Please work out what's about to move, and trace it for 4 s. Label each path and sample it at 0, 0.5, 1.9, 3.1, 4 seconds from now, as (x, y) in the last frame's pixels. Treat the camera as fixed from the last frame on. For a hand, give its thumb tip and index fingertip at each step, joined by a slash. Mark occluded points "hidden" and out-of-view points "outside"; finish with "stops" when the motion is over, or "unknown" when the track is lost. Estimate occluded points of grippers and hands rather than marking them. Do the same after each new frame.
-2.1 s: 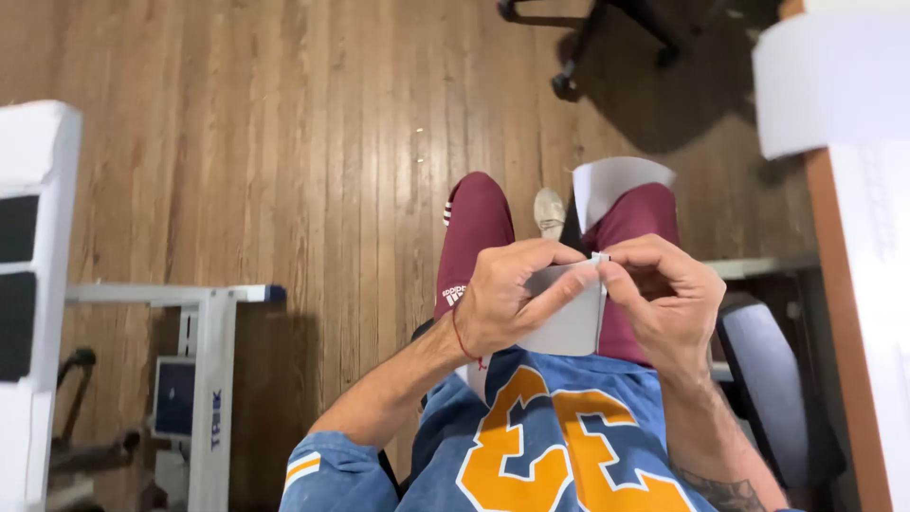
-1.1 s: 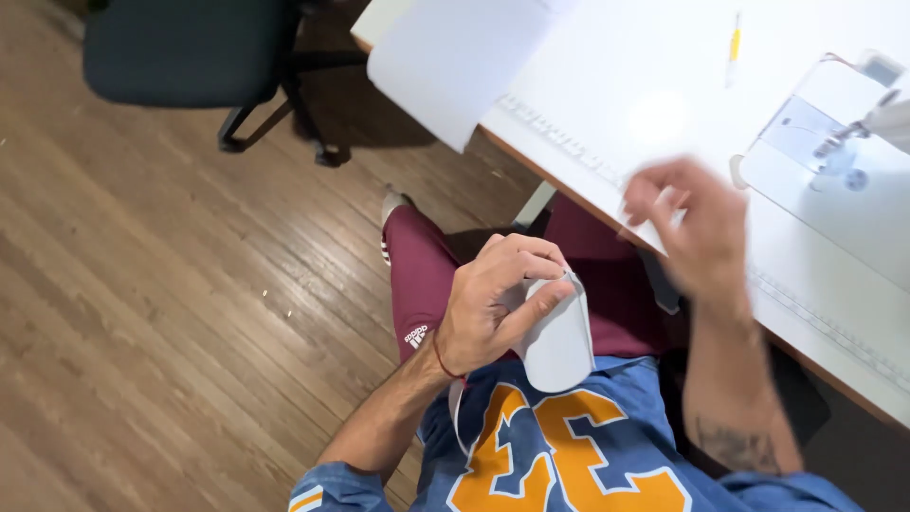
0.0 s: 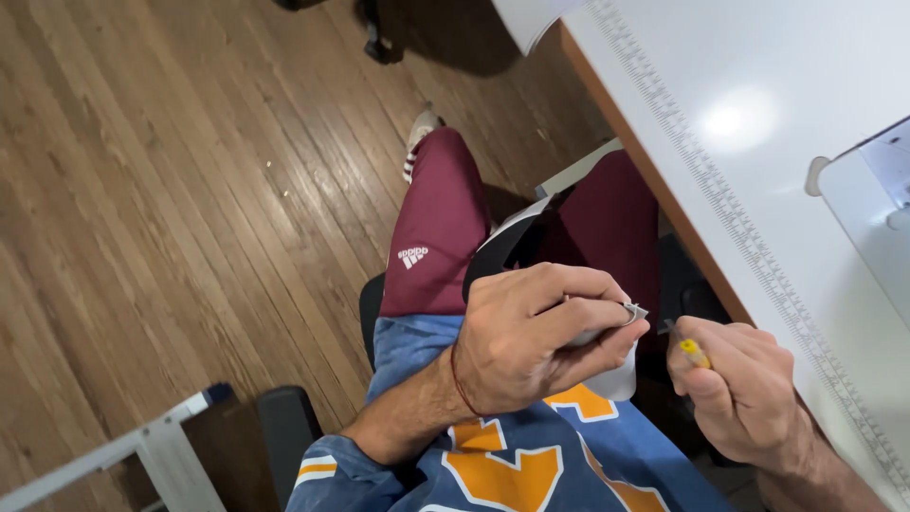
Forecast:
white and black fabric piece: (604, 363) (578, 424) (593, 420) (589, 435) (585, 449)
yellow-handled seam ripper: (692, 350) (658, 393) stops
left hand: (642, 320)/(624, 318) (622, 365)/(597, 377) (617, 352)/(599, 366) (611, 374)/(599, 375) (609, 395)/(604, 386)
right hand: (697, 365)/(694, 389) (666, 403)/(645, 398) (667, 399)/(641, 396) (656, 401)/(634, 394) (664, 410)/(643, 407)

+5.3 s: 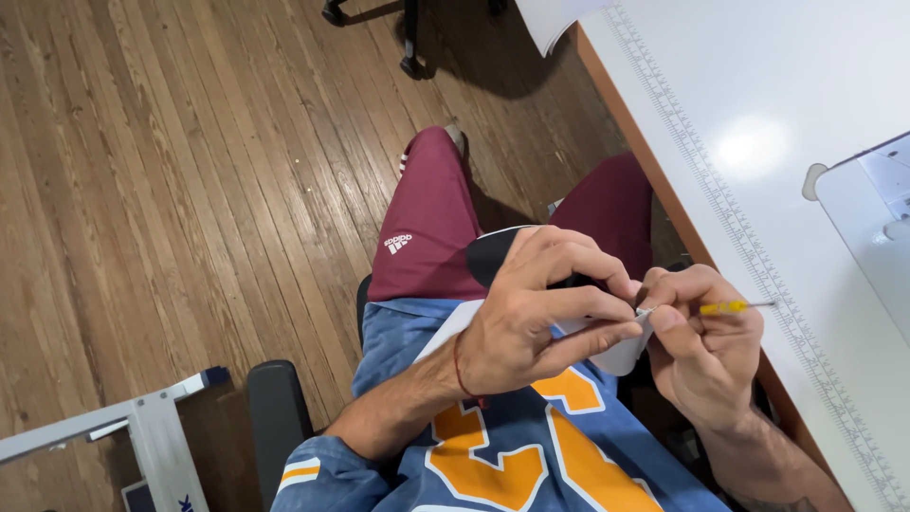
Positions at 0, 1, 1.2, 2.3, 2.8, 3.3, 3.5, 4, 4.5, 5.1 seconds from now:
white and black fabric piece: (611, 346) (611, 360) (612, 360) (616, 331) (608, 343) (615, 354) (614, 359) (629, 365) (614, 341) (614, 339)
yellow-handled seam ripper: (725, 307) (659, 353) (655, 358) (643, 342) (638, 328) (664, 316) (673, 326) (671, 297) (666, 336) (648, 343)
left hand: (635, 332)/(629, 322) (607, 335)/(593, 325) (607, 338)/(594, 328) (606, 314)/(610, 320) (621, 323)/(619, 320) (631, 324)/(632, 315) (633, 327)/(635, 320) (633, 340)/(627, 336) (602, 313)/(588, 312) (607, 317)/(593, 313)
right hand: (660, 307)/(654, 314) (665, 369)/(682, 338) (658, 373)/(671, 348) (660, 348)/(661, 331) (647, 347)/(656, 322) (648, 318)/(641, 311) (646, 312)/(644, 327) (645, 308)/(652, 324) (665, 350)/(681, 321) (637, 353)/(667, 346)

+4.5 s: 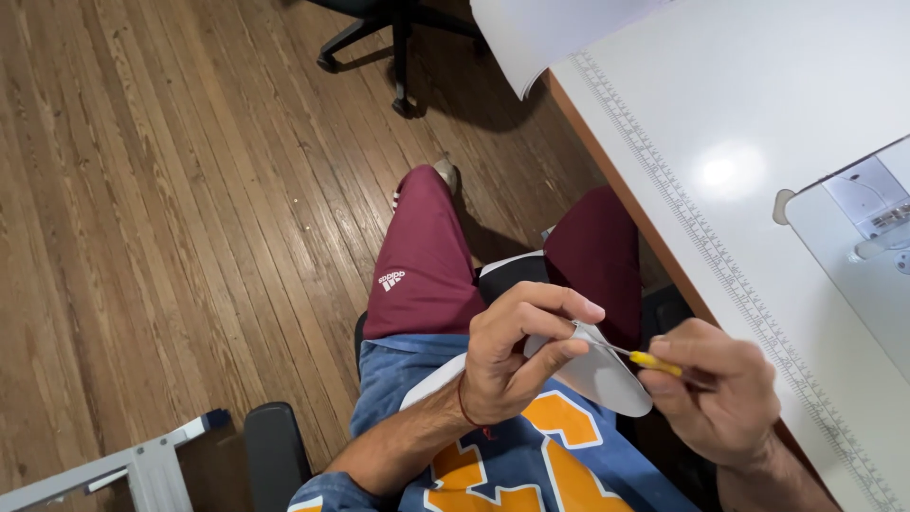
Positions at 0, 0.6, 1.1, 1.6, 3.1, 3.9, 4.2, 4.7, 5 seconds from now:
white and black fabric piece: (594, 370) (594, 368) (591, 375) (603, 376) (602, 392) (593, 377) (591, 381) (596, 393) (608, 386)
yellow-handled seam ripper: (650, 361) (633, 368) (624, 363) (652, 342) (662, 348) (632, 369) (623, 361) (625, 353) (708, 337)
left hand: (581, 343)/(568, 342) (586, 347)/(573, 344) (591, 350)/(584, 344) (601, 350)/(598, 347) (605, 363)/(589, 357) (589, 352)/(569, 347) (592, 353)/(569, 350) (607, 363)/(589, 355) (608, 354)/(603, 349)
right hand: (650, 375)/(663, 345) (624, 379)/(651, 371) (619, 375)/(641, 368) (652, 362)/(639, 360) (693, 360)/(658, 373) (626, 382)/(628, 355) (620, 375)/(627, 350) (626, 376)/(629, 338) (652, 377)/(680, 353)

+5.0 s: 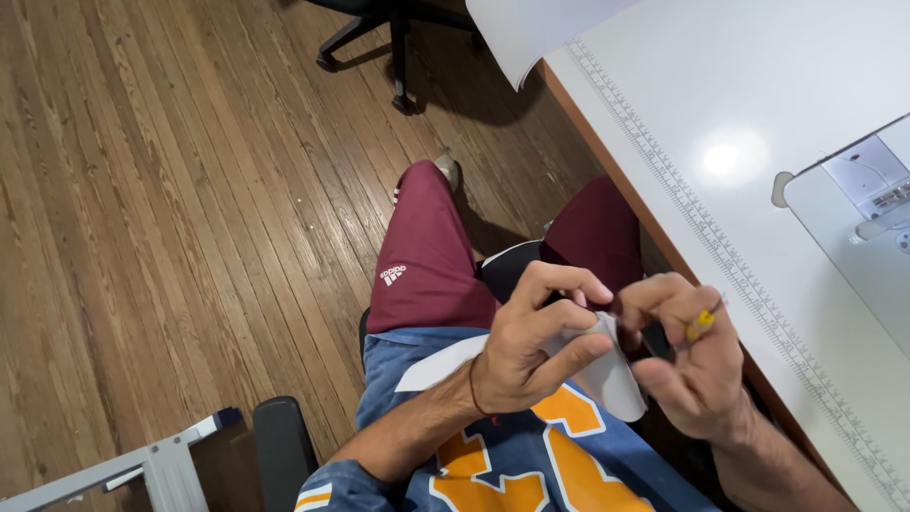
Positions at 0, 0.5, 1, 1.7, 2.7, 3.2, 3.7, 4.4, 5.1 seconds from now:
white and black fabric piece: (603, 373) (615, 376) (571, 361) (489, 413) (356, 345) (362, 352) (356, 353) (387, 307) (378, 318)
yellow-handled seam ripper: (701, 321) (713, 279) (680, 294) (679, 348) (457, 325) (492, 338) (484, 336) (496, 331) (506, 332)
left hand: (602, 341)/(598, 336) (610, 344)/(611, 342) (574, 310)/(587, 322) (567, 387)/(588, 370) (342, 355)/(331, 335) (357, 424)/(336, 353) (365, 389)/(353, 354) (319, 370)/(315, 389) (373, 372)/(374, 368)
right hand: (646, 362)/(675, 338) (634, 323)/(678, 315) (692, 304)/(674, 322) (575, 380)/(651, 359) (420, 376)/(458, 342) (410, 362)/(476, 357) (403, 385)/(468, 360) (421, 360)/(485, 346) (428, 349)/(489, 349)

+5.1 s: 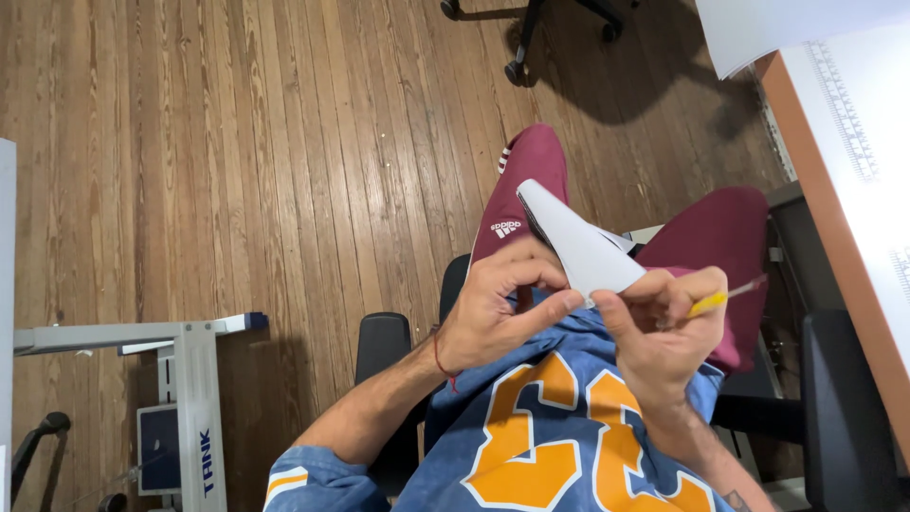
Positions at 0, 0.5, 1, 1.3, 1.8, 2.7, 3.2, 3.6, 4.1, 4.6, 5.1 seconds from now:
white and black fabric piece: (576, 249) (566, 234) (553, 241) (544, 245) (542, 246) (538, 242) (536, 239) stops
yellow-handled seam ripper: (710, 302) (668, 245) (622, 299) (609, 310) (615, 317) (611, 307) (613, 296) (607, 305) (609, 296) stops
left hand: (579, 296)/(575, 294) (582, 283)/(578, 273) (572, 276)/(567, 270) (576, 281)/(572, 275) (580, 281)/(574, 272) (581, 279)/(574, 268) (579, 276)/(571, 265) (578, 278)/(572, 265) stops
right hand: (604, 297)/(675, 314) (603, 266)/(646, 266) (623, 303)/(619, 306) (611, 327)/(620, 317) (603, 315)/(626, 312) (597, 314)/(627, 304) (618, 308)/(622, 310) (594, 313)/(620, 305) (601, 310)/(621, 306) (621, 303)/(626, 305) (617, 302)/(621, 304)

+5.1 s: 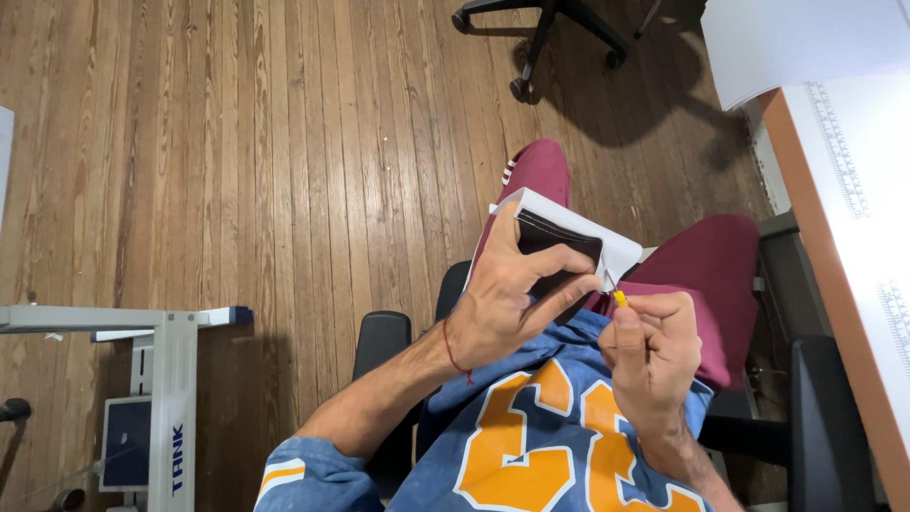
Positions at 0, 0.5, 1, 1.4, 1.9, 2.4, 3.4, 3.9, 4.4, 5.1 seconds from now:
yellow-handled seam ripper: (620, 299) (619, 309) (646, 320) (618, 322) (618, 325) (623, 328) (633, 318) (620, 317) (612, 313) (620, 307)
right hand: (627, 311)/(630, 313) (614, 321)/(628, 320) (632, 330)/(624, 311) (619, 336)/(600, 332) (620, 334)/(599, 350) (622, 337)/(610, 367) (649, 320)/(651, 373) (629, 327)/(617, 372) (617, 325)/(604, 364) (635, 314)/(633, 363)

